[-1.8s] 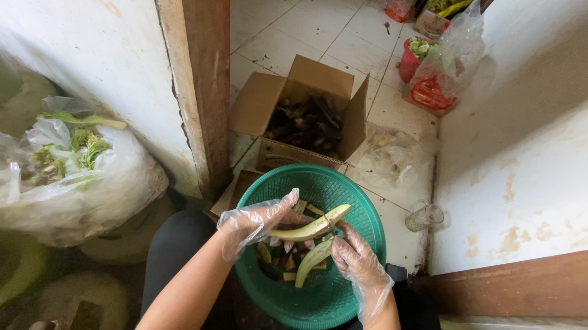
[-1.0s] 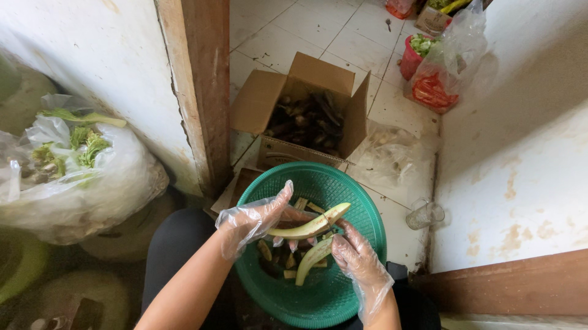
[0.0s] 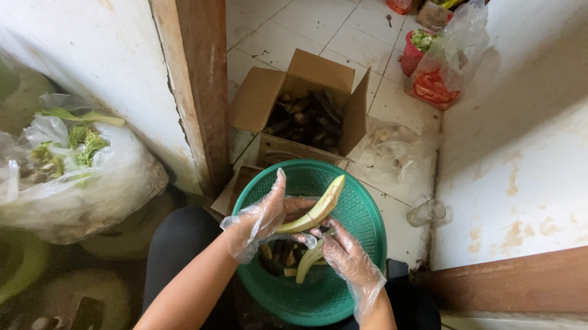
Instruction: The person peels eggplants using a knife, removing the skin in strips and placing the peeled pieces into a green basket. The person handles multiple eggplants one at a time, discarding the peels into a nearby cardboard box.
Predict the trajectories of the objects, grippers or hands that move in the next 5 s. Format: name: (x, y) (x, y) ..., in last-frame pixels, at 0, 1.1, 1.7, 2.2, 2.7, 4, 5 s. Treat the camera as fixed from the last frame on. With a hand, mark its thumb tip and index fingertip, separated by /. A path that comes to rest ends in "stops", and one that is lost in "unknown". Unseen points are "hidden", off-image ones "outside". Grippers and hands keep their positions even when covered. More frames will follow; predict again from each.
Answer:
small kitchen knife: (319, 230) (334, 221) (332, 222) (331, 221) (324, 216) (324, 210) (323, 216)
long curved eggplant strip: (316, 213) (319, 220) (314, 212) (315, 211) (309, 206) (301, 207) (315, 205)
left hand: (281, 172)/(324, 206) (305, 191)/(325, 213) (312, 218)/(319, 211) (314, 216)/(319, 215) (309, 210)/(313, 212) (301, 221)/(315, 201) (314, 208)/(313, 220)
right hand: (327, 238)/(322, 221) (342, 232)/(339, 213) (332, 232)/(332, 214) (332, 234)/(334, 213) (325, 228)/(331, 213) (330, 220)/(324, 211) (322, 225)/(321, 211)

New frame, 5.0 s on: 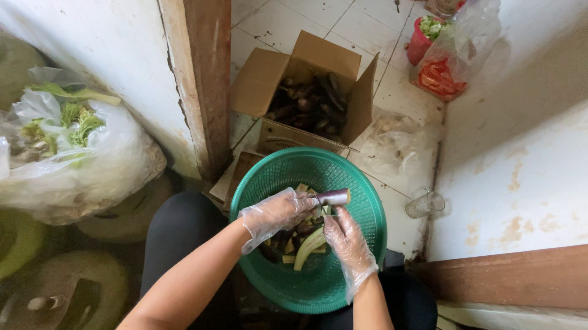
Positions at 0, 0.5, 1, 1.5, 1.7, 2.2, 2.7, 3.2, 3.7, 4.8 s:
small kitchen knife: (326, 210) (326, 208) (332, 208) (367, 202) (372, 203) (350, 201) (336, 207) (335, 202) (333, 201) (328, 200)
long curved eggplant strip: (320, 200) (319, 207) (302, 210) hidden hidden hidden hidden hidden hidden hidden
slender eggplant strip: hidden hidden hidden hidden (314, 201) (331, 192) (321, 193) (320, 192) (325, 202) (317, 216)
left hand: (318, 202)/(317, 215) (320, 208)/(320, 220) (308, 220)/(308, 209) (296, 221)/(302, 206) (305, 216)/(308, 204) (330, 196)/(336, 204) (315, 196)/(324, 200) (320, 201)/(325, 194) (328, 212)/(330, 204) (327, 236)/(330, 242)
right hand: (325, 219)/(324, 205) (325, 216)/(324, 199) (337, 213)/(329, 208) (365, 208)/(358, 202) (371, 209)/(363, 203) (352, 215)/(348, 194) (335, 216)/(330, 198) (337, 214)/(332, 194) (336, 214)/(336, 191) (335, 216)/(330, 205)

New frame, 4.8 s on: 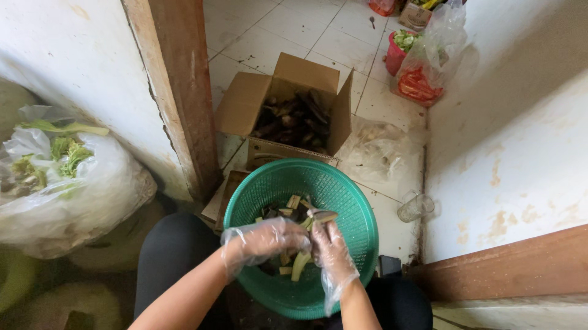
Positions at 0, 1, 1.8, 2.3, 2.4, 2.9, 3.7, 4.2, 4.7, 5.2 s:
small kitchen knife: (310, 213) (318, 220) (314, 219) (315, 206) (314, 208) (327, 214) (317, 210) (322, 225) (365, 207) (371, 205)
slender eggplant strip: (299, 228) (305, 213) (308, 224) (305, 239) (301, 237) (311, 217) (317, 210) (302, 232) hidden hidden
broad eggplant half: (300, 260) (300, 260) (300, 260) (300, 260) (300, 260) (300, 260) (300, 260) (300, 260) (300, 260) (314, 230)
left hand: (308, 246)/(312, 252) (301, 219)/(306, 221) (310, 229)/(317, 229) (308, 231)/(313, 235) (304, 232)/(316, 231) (305, 227)/(309, 225) (311, 221)/(320, 222) (309, 248)/(313, 231) (314, 240)/(314, 239) (325, 225)/(326, 221)
right hand: (317, 227)/(312, 217) (318, 233)/(318, 211) (315, 229)/(313, 213) (318, 226)/(315, 221) (321, 224)/(317, 227) (329, 226)/(323, 209) (320, 226)/(317, 213) (326, 232)/(319, 228) (365, 217)/(364, 208) (369, 215)/(366, 206)

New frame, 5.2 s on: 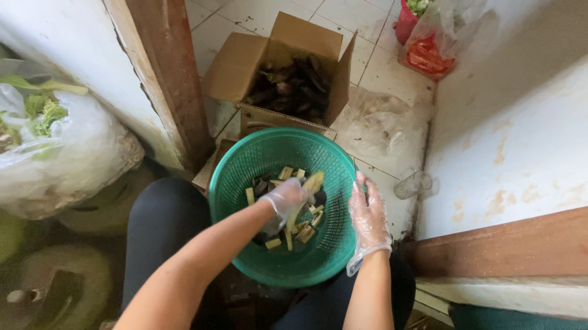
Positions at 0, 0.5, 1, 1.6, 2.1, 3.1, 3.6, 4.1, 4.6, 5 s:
small kitchen knife: (358, 176) (309, 188) (288, 195) (290, 197) (295, 199) hidden hidden hidden hidden hidden
broad eggplant half: (301, 199) (248, 145) (247, 147) (254, 156) (263, 158) (270, 169) (256, 178) (262, 185) (274, 198) (292, 191)
left hand: (313, 195)/(315, 192) (242, 110)/(270, 116) (247, 118)/(277, 121) (261, 123)/(290, 129) (269, 129)/(295, 135) (281, 143)/(305, 151) (270, 125)/(287, 133) (278, 135)/(286, 155) (285, 151)/(295, 160) (299, 163)/(310, 160)
right hand: (355, 185)/(354, 177) (310, 198)/(303, 182) (290, 212)/(284, 190) (288, 215)/(283, 190) (289, 215)/(291, 194) (293, 206)/(300, 177) (289, 214)/(292, 186) (295, 207)/(298, 182) (296, 201)/(298, 178) (319, 182)/(324, 164)

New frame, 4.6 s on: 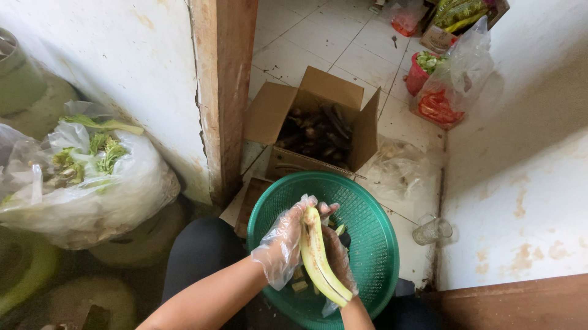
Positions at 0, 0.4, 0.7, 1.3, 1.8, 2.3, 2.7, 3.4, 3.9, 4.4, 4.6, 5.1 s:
small kitchen knife: hidden hidden (334, 222) (334, 222) (339, 223) (384, 216) (337, 222) (374, 218) (342, 225) (332, 224) (334, 222) (339, 220)
broad eggplant half: (316, 257) (327, 248) (313, 243) (311, 241) (307, 239) (292, 231) (293, 197) (338, 236) (322, 232) (320, 231) (321, 233) (321, 240)
left hand: (309, 199)/(318, 209) (321, 212)/(330, 207) (320, 221)/(329, 220) (317, 225)/(321, 216) (329, 237)/(329, 235) (314, 232)/(314, 227) (286, 181)/(285, 173) (307, 220)/(345, 223) (331, 232)/(337, 224) (322, 230)/(325, 218) (323, 242)/(325, 230) (325, 247)/(329, 237)
right hand: (313, 245)/(315, 222) (337, 229)/(340, 211) (332, 233)/(341, 208) (332, 233)/(343, 204) (337, 235)/(346, 206) (381, 225)/(397, 208) (342, 234)/(335, 218) (374, 231)/(364, 216) (345, 240)/(347, 220) (336, 238)/(341, 217) (337, 235)/(336, 222) (342, 236)/(340, 235)

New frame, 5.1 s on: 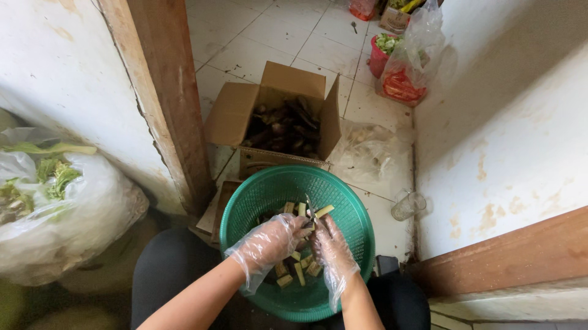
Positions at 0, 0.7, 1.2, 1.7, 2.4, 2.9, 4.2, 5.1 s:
small kitchen knife: (311, 208) (317, 217) (304, 217) (305, 214) (305, 220) (314, 217) (317, 211) (347, 217)
left hand: (299, 236)/(302, 226) (296, 228)/(306, 233) (300, 222)/(296, 222) (300, 230)/(295, 228) (292, 203)/(304, 229) (276, 202)/(296, 209) (302, 241)/(301, 232) (272, 233)/(268, 218)
right hand: (315, 223)/(313, 222) (319, 229)/(314, 214) (309, 230)/(309, 216) (308, 224)/(306, 214) (313, 230)/(305, 215) (314, 231)/(311, 216) (319, 221)/(315, 217) (345, 222)/(341, 218)

